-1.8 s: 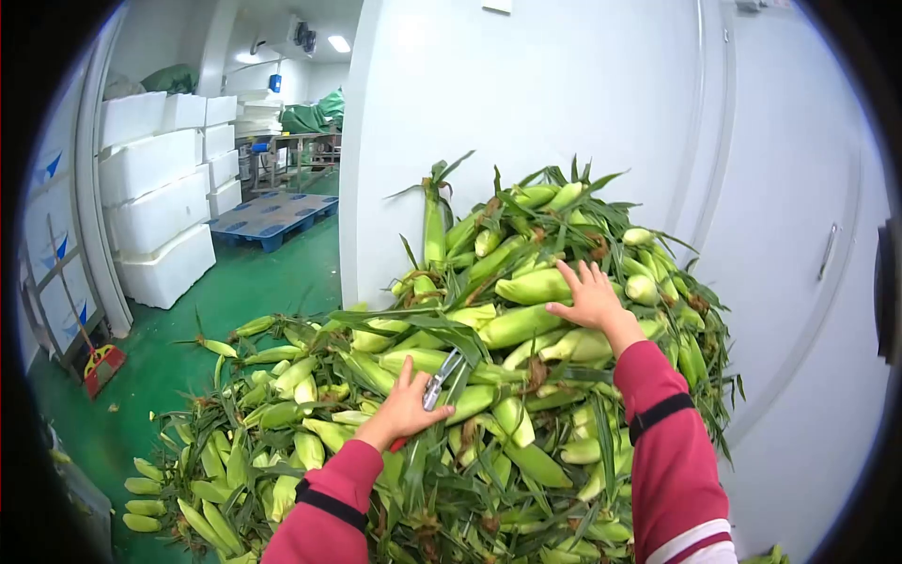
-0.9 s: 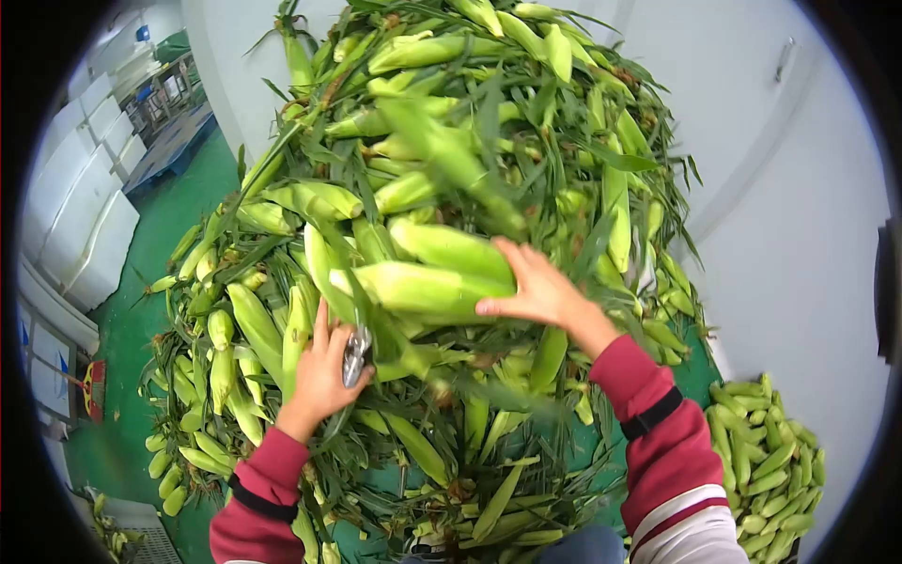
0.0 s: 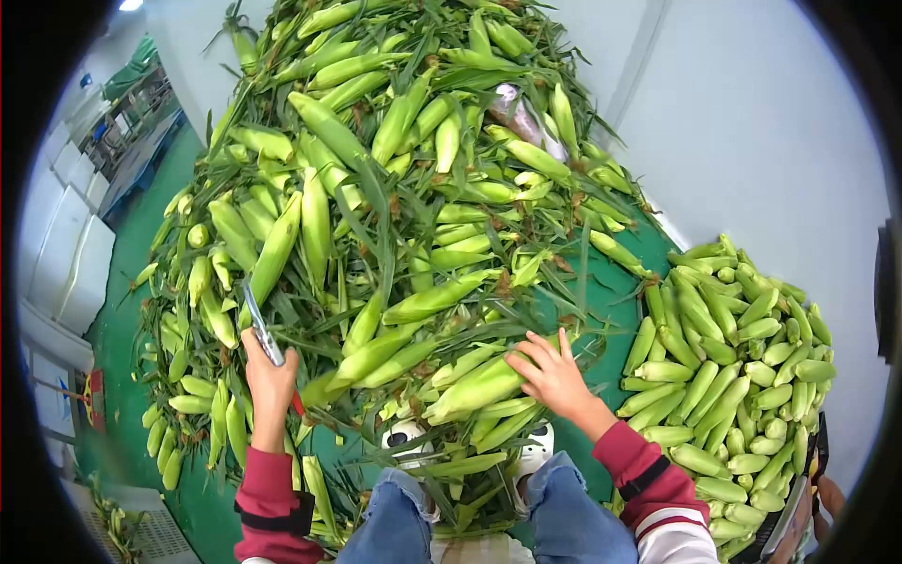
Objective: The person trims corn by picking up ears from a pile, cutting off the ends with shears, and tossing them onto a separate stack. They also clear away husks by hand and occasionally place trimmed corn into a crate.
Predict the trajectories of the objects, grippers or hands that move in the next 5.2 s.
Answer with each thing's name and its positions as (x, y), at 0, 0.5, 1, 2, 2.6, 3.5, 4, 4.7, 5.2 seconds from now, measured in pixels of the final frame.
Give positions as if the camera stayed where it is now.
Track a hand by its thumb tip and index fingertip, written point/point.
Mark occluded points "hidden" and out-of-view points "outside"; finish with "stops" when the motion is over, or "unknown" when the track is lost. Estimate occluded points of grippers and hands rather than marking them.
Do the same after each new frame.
red-handled shears: (265, 338) hidden hidden (474, 431) (457, 420) (454, 448) (445, 406) (444, 381) (448, 377)
plump green corn ear: (476, 389) (503, 369) (529, 350) (540, 359) (508, 401) (541, 406) (518, 404) (491, 414) (489, 389)

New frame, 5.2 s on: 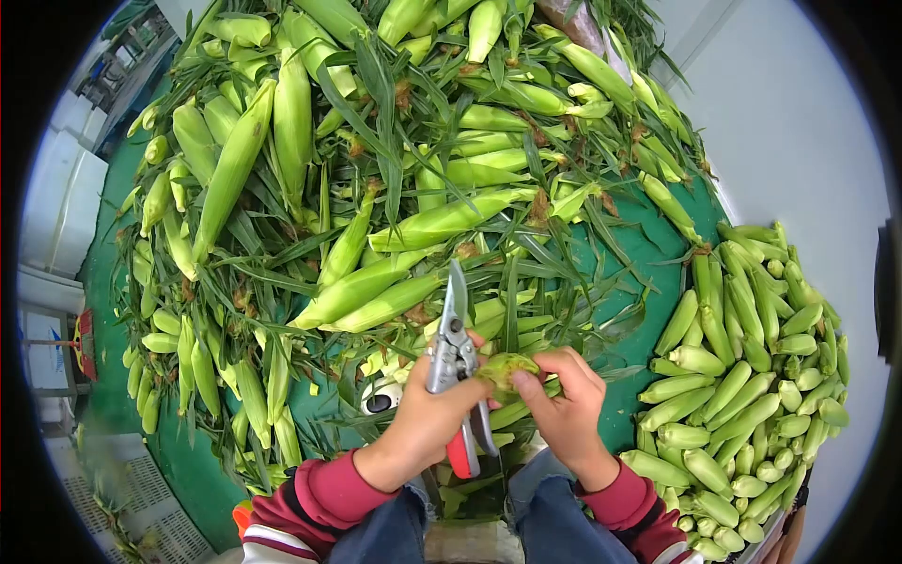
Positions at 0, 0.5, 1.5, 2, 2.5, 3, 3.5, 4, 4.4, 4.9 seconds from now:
red-handled shears: (451, 360) (429, 352) (335, 285) (360, 312) (398, 350) (456, 401) (495, 443) (475, 383) (502, 397) (438, 383)
plump green corn ear: (510, 381) (493, 387) (679, 442) hidden hidden hidden hidden hidden hidden hidden
leafy green corn ear: (352, 292) (352, 292) hidden hidden (481, 270) (522, 335) (596, 368) (575, 371) (570, 353) (477, 333)
left hand: (488, 381)/(477, 339) (449, 377)/(452, 341) (324, 315)/(325, 273) unknown
right hand: (513, 380)/(534, 356) (543, 362)/(537, 354) (677, 446)/(679, 434) unknown

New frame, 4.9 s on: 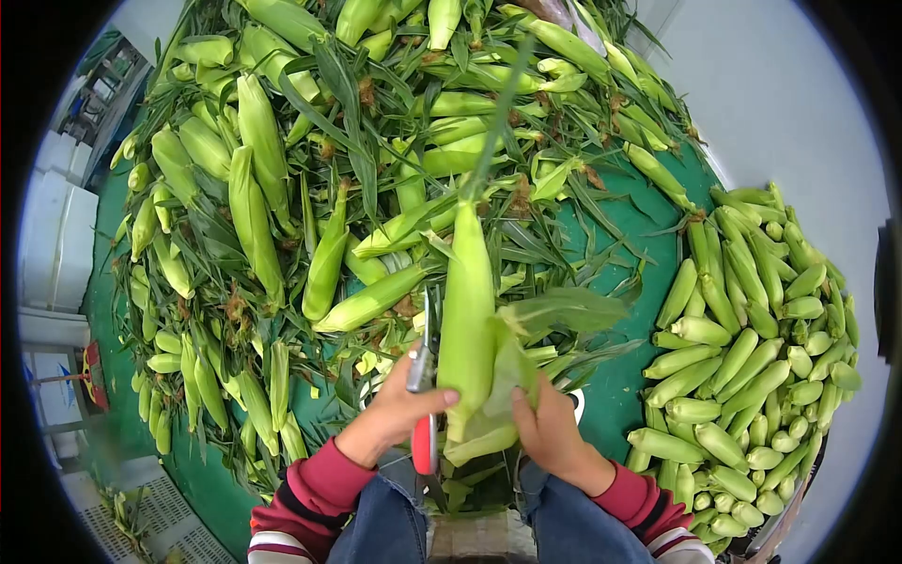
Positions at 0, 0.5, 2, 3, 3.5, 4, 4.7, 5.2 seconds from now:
red-handled shears: (421, 375) (433, 382) (455, 399) (447, 412) (354, 299) (411, 375) (481, 434) (470, 425)
leafy green corn ear: (467, 321) (572, 311) (540, 376) (659, 395) hidden hidden hidden hidden
green corn ear with long leaves: (369, 300) (369, 300) (369, 300) (369, 300) (381, 296) (477, 350) (603, 322) (593, 313)
left hand: (459, 397)/(444, 336) (467, 415)/(461, 366) (455, 434)/(469, 365) (429, 429)/(443, 387) (361, 332)/(343, 299) (438, 398)/(434, 350) (485, 453)/(511, 424) (493, 430)/(498, 409)
right hand: (512, 399)/(522, 363) (553, 325)/(561, 306) (555, 426)/(556, 361) (656, 418)/(648, 393) (789, 473)/(796, 474) (494, 361)/(464, 338) (626, 305)/(617, 291) (584, 319)/(611, 292)

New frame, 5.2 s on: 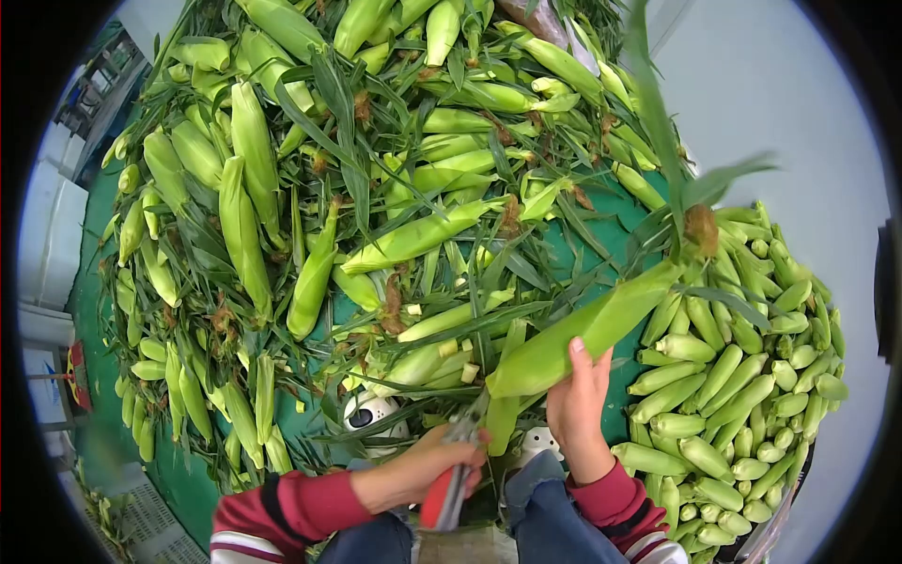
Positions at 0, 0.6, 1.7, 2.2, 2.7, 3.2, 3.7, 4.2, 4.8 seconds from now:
red-handled shears: (459, 444) (416, 410) (440, 427) (439, 427) (427, 375) (428, 368) (424, 382) (438, 371) (345, 422)
green corn ear with long leaves: (581, 336) (573, 349) (535, 361) (518, 398) (498, 396) (497, 398) (494, 409) (493, 409) (625, 479)
left hand: (482, 449)/(486, 429) (426, 448)/(410, 404) (449, 463)/(447, 398) (445, 456)/(442, 418) (469, 388)/(452, 344) (451, 388)/(451, 356) (445, 405)/(441, 361) (466, 389)/(464, 356) (359, 423)/(363, 396)
right hand: (573, 343)/(599, 316) (598, 334)/(567, 316) (547, 411)/(560, 346) (547, 437)/(543, 378) (494, 438)/(511, 375) (490, 442)/(509, 378) (491, 439)/(513, 384) (514, 427)/(493, 383) (625, 477)/(618, 472)

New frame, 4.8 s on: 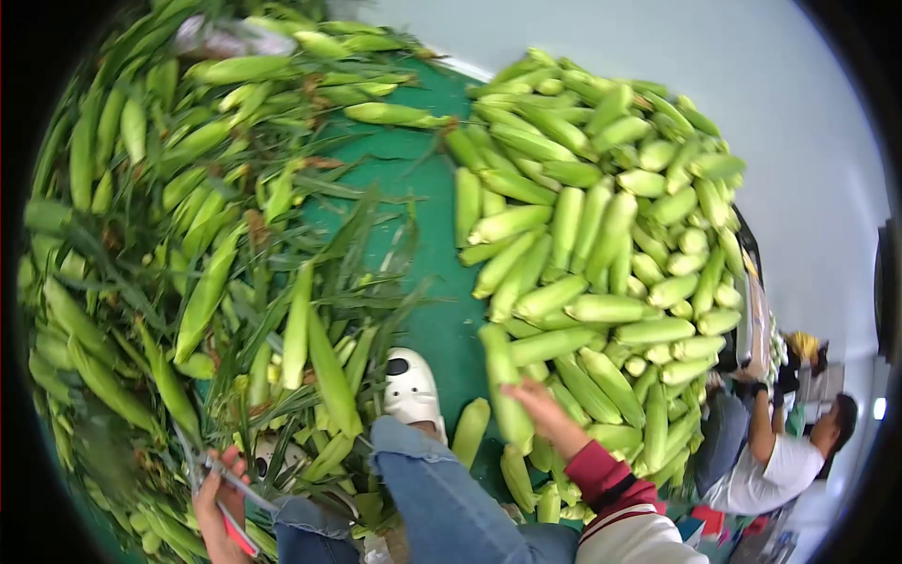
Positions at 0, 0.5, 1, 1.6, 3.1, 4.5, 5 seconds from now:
red-handled shears: (209, 477) hidden hidden (199, 469) (257, 424) (268, 440) (244, 439)
green corn ear with long leaves: (505, 388) (659, 390) (754, 379) hidden hidden hidden hidden
tapered green corn ear: hidden hidden hidden hidden (290, 319) (305, 378) (308, 388)

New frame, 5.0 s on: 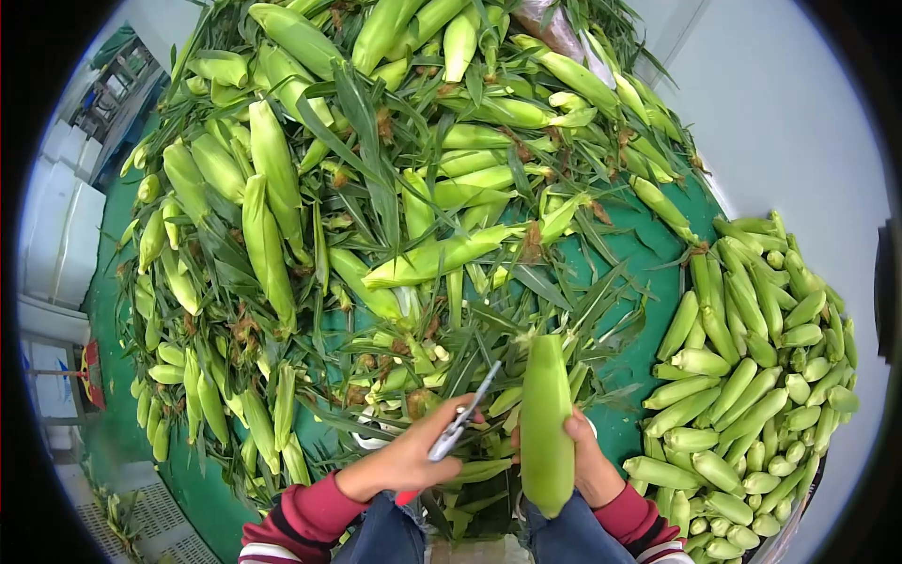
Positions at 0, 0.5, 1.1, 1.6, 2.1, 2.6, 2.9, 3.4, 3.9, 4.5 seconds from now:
red-handled shears: (451, 431) (476, 406) (445, 412) (440, 388) (440, 368) (432, 374) (436, 269) (386, 291) (497, 405) (471, 402)
tapered green corn ear: (547, 423) (535, 435) (513, 432) (499, 427) (503, 376) (499, 385) (652, 384) (743, 548) hidden hidden
long corn ear with brown silk: (437, 258) (437, 258) (437, 258) (437, 258) (437, 258) (437, 258) (473, 247) (432, 277) (590, 338) (536, 343)
left hand: (455, 464)/(479, 401) (484, 425)/(486, 387) (484, 429)/(467, 394) (453, 405)/(461, 369) (473, 379)/(463, 345) (450, 381)/(453, 358) (432, 297)/(428, 271) (394, 311)/(388, 278) (523, 429)/(508, 382) (497, 437)/(486, 378)
right hand: (562, 426)/(526, 399) (560, 419)/(500, 427) (505, 469)/(522, 406) (492, 461)/(514, 405) (523, 376)/(533, 365) (521, 418)/(550, 347) (648, 414)/(631, 386) (760, 547)/(754, 554) (562, 373)/(554, 348) (526, 392)/(529, 362)

